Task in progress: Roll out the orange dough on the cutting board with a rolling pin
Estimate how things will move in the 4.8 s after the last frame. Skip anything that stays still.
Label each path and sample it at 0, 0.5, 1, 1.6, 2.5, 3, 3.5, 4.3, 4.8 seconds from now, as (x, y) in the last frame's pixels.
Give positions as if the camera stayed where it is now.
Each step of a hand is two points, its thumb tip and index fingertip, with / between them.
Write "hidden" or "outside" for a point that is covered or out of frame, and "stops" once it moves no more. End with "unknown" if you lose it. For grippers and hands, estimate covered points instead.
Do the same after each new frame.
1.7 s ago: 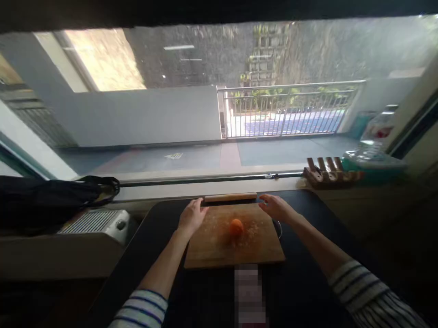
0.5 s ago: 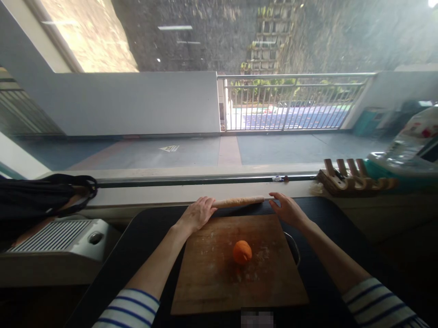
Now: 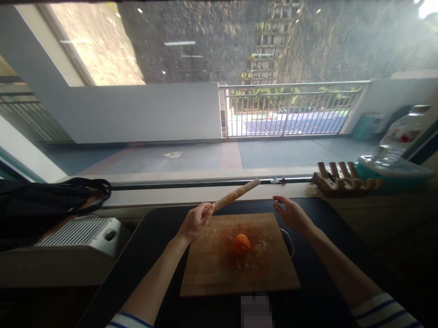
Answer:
wooden rolling pin: (232, 196) (236, 220) (238, 227) (242, 233) (239, 234) (240, 236) (241, 243) (242, 239) (242, 246)
left hand: (214, 206)/(214, 212) (209, 216)/(203, 235) (221, 244)/(216, 236) (221, 246)/(223, 238) (222, 245)/(223, 240) (224, 243)/(216, 248) (226, 249)/(219, 252) (226, 245)/(219, 247) (226, 252)/(219, 253)
right hand: (275, 204)/(272, 197) (280, 218)/(276, 206) (275, 231)/(268, 217) (275, 238)/(270, 227) (260, 224)/(260, 226) (258, 224)/(265, 235) (262, 233)/(268, 243) (261, 229)/(266, 240) (263, 236)/(269, 247)

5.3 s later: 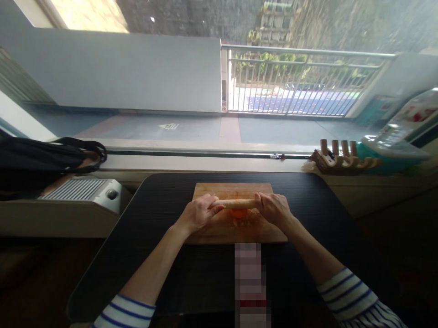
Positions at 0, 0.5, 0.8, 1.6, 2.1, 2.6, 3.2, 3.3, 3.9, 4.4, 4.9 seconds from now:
wooden rolling pin: (238, 203) (236, 212) (237, 207) (238, 211) (236, 207) (236, 206) (238, 199) (239, 197) (235, 198) (233, 204) (233, 205)
left hand: (223, 207)/(216, 210) (224, 218)/(217, 214) (224, 208)/(215, 209) (226, 216)/(217, 213) (227, 211)/(223, 199) (240, 219)/(230, 220) (243, 217)/(231, 220) (244, 220)/(232, 221) (221, 193)/(213, 206) (219, 203)/(215, 214) (219, 205)/(215, 217)
right hand: (257, 195)/(260, 204) (258, 208)/(258, 211) (257, 200)/(257, 203) (257, 211)/(255, 207) (255, 203)/(258, 211) (255, 203)/(256, 210) (257, 194)/(259, 212) (258, 193)/(260, 208) (248, 186)/(256, 194) (247, 186)/(252, 192) (246, 187)/(250, 193)

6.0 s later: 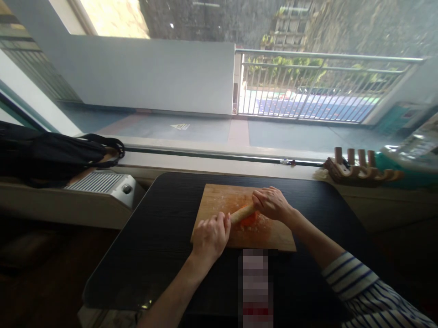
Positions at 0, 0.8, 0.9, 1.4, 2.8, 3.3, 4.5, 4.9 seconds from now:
wooden rolling pin: (242, 214) (240, 212) (241, 213) (244, 220) (245, 210) (247, 218) (249, 214) (247, 224)
left hand: (228, 217)/(222, 225) (226, 215)/(222, 226) (226, 216)/(222, 226) (232, 225)/(225, 230) (229, 197)/(225, 206) (233, 203)/(230, 206) (236, 200)/(230, 204) (232, 211)/(226, 216)
right hand: (254, 196)/(257, 203) (251, 194)/(255, 201) (252, 195)/(255, 202) (259, 209)/(260, 210) (263, 204)/(265, 212) (256, 233)/(267, 215) (259, 221)/(261, 218) (258, 231)/(259, 222)

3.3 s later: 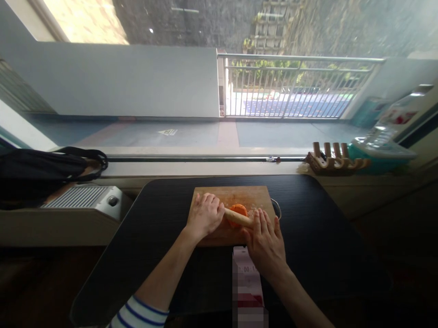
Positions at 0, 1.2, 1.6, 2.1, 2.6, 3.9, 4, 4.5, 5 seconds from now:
wooden rolling pin: (237, 217) (238, 213) (236, 222) (235, 220) (236, 208) (235, 208) (236, 207) (235, 209) (229, 205)
left hand: (222, 204)/(220, 207) (225, 200)/(220, 205) (221, 212)/(217, 217) (219, 218)/(215, 210) (220, 207)/(218, 207) (228, 217)/(223, 211) (230, 220)/(225, 211) (229, 220)/(225, 211) (224, 212)/(216, 205)
right hand: (246, 229)/(255, 212) (247, 218)/(250, 215) (247, 227)/(248, 219) (246, 225)/(248, 217) (247, 211)/(250, 206) (243, 201)/(241, 188) (246, 203)/(243, 190) (245, 201)/(244, 191) (234, 191)/(235, 188)

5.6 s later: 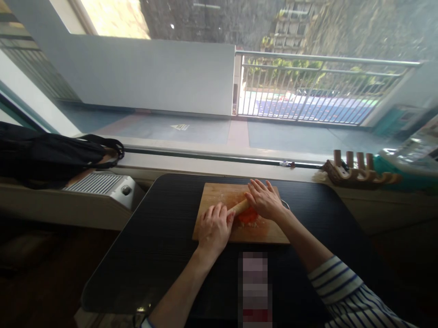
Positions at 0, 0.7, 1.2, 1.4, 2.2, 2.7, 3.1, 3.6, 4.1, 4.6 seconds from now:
wooden rolling pin: (240, 208) (244, 214) (246, 199) (246, 201) (246, 205) (246, 208) (247, 212) (246, 211) (246, 208) (247, 212)
left hand: (233, 213)/(229, 208) (229, 219)/(234, 212) (240, 200)/(237, 194) (237, 196)/(238, 194) (241, 205)/(237, 202) (237, 198)/(234, 193) (236, 205)/(233, 199) (236, 205)/(233, 198) (240, 202)/(233, 194) (239, 211)/(233, 200)
right hand: (246, 194)/(248, 184) (257, 218)/(260, 211) (256, 205)/(261, 204) (256, 206)/(257, 202) (258, 208)/(260, 210) (257, 207)/(261, 196) (256, 217)/(261, 202) (256, 215)/(260, 202) (256, 205)/(258, 196) (257, 216)/(258, 202)

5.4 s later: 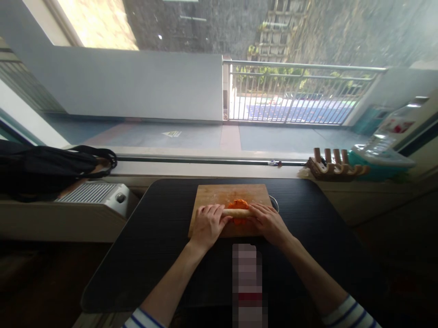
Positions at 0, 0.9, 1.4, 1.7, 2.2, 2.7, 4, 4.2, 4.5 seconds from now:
wooden rolling pin: (236, 213) (234, 211) (230, 209) (229, 210) (235, 213) (239, 217) stops
left hand: (230, 216)/(226, 207) (235, 217)/(227, 220) (229, 213)/(220, 206) (225, 210)/(216, 204) (234, 221)/(226, 206) (238, 227)/(230, 209) (234, 230)/(235, 219) stops
right hand: (250, 217)/(245, 205) (237, 195)/(232, 193) (230, 191)/(228, 189) (230, 190)/(228, 186) (242, 202)/(242, 189) (249, 209)/(249, 195) (254, 213)/(253, 212) (251, 211)/(249, 205) (250, 208)/(248, 199)

